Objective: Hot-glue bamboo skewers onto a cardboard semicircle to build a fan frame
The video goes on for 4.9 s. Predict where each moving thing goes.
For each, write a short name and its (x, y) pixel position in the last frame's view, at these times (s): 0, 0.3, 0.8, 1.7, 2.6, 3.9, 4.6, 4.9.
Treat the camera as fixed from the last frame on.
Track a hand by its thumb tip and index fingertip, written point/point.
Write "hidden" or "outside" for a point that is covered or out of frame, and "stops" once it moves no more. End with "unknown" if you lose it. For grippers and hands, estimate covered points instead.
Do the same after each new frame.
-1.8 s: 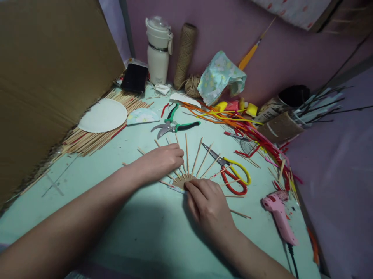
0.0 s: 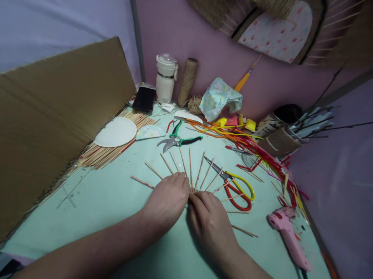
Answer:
left hand: (179, 188)/(184, 186) (179, 188)/(185, 188) (181, 188)/(183, 191) (180, 188)/(182, 189) (181, 181)/(184, 178) (178, 190)/(183, 188) (176, 193)/(179, 194) (177, 192)/(179, 194)

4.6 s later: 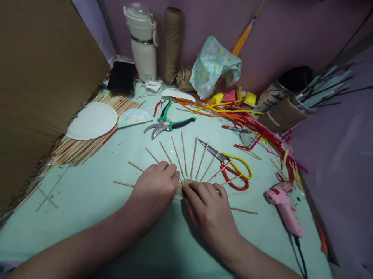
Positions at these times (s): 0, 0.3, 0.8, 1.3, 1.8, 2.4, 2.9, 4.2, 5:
left hand: (168, 181)/(172, 182) (169, 181)/(172, 181) (169, 181)/(173, 182) (169, 183)/(173, 182) (169, 182)/(173, 182) (170, 182)/(173, 182) (170, 182)/(174, 181) (170, 182)/(173, 181) (172, 180)/(177, 176)

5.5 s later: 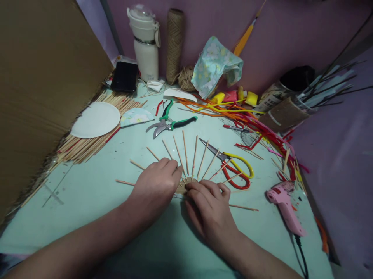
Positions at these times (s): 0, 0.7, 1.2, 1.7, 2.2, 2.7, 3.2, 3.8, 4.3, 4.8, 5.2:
left hand: (173, 178)/(177, 176) (175, 183)/(178, 182) stops

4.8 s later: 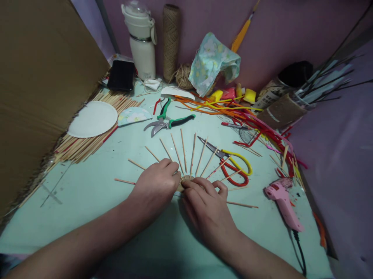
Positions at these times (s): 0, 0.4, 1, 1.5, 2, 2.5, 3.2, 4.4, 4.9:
pink hot glue gun: (283, 203) (283, 203) (283, 203) (283, 203) (283, 203) (283, 203) (268, 185) (316, 207) (272, 195)
cardboard and skewer fan frame: (184, 182) (184, 182) (184, 182) (184, 183) (188, 184) (193, 180) stops
single bamboo skewer: (177, 153) (177, 153) (177, 153) (177, 153) (177, 153) (177, 153) (183, 156) (185, 160) (190, 159)
left hand: (172, 182)/(176, 182) (172, 182)/(175, 182) (172, 181)/(175, 182) (172, 181)/(175, 181) (173, 172)/(177, 170) (170, 154)/(176, 153) (186, 143)/(178, 138) (179, 154)/(183, 160) (181, 155)/(182, 161)
right hand: (185, 194)/(185, 199) (185, 194)/(185, 198) (185, 194)/(184, 198) (187, 194)/(186, 198) (200, 191)/(197, 182) (264, 185)/(262, 175) (278, 205)/(285, 204) (333, 226)/(320, 233) (280, 214)/(266, 227)

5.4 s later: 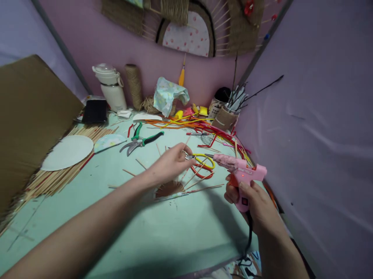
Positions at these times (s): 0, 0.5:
pink hot glue gun: (243, 177) (348, 202)
single bamboo skewer: (185, 150) (208, 154)
left hand: (194, 159)/(190, 155) (226, 164)/(219, 165)
right hand: (236, 179)/(235, 190) (341, 205)/(320, 209)

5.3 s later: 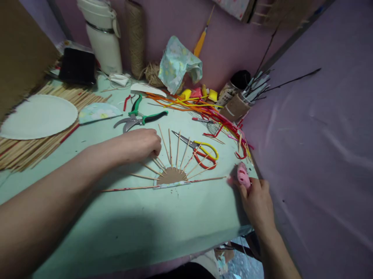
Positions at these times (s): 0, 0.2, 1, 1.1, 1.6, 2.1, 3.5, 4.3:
pink hot glue gun: (243, 177) (240, 181) (242, 185) stops
left hand: (152, 151)/(153, 159) (153, 150)/(153, 159) (156, 152)/(154, 160) (157, 152)/(153, 160) (156, 155)/(154, 159) (159, 153)/(157, 157) (161, 153)/(157, 159) (132, 132)/(141, 134)
right hand: (239, 180)/(243, 180) (239, 182)/(247, 178) (180, 181)/(175, 176) (178, 180)/(173, 176) (174, 185)/(169, 181) stops

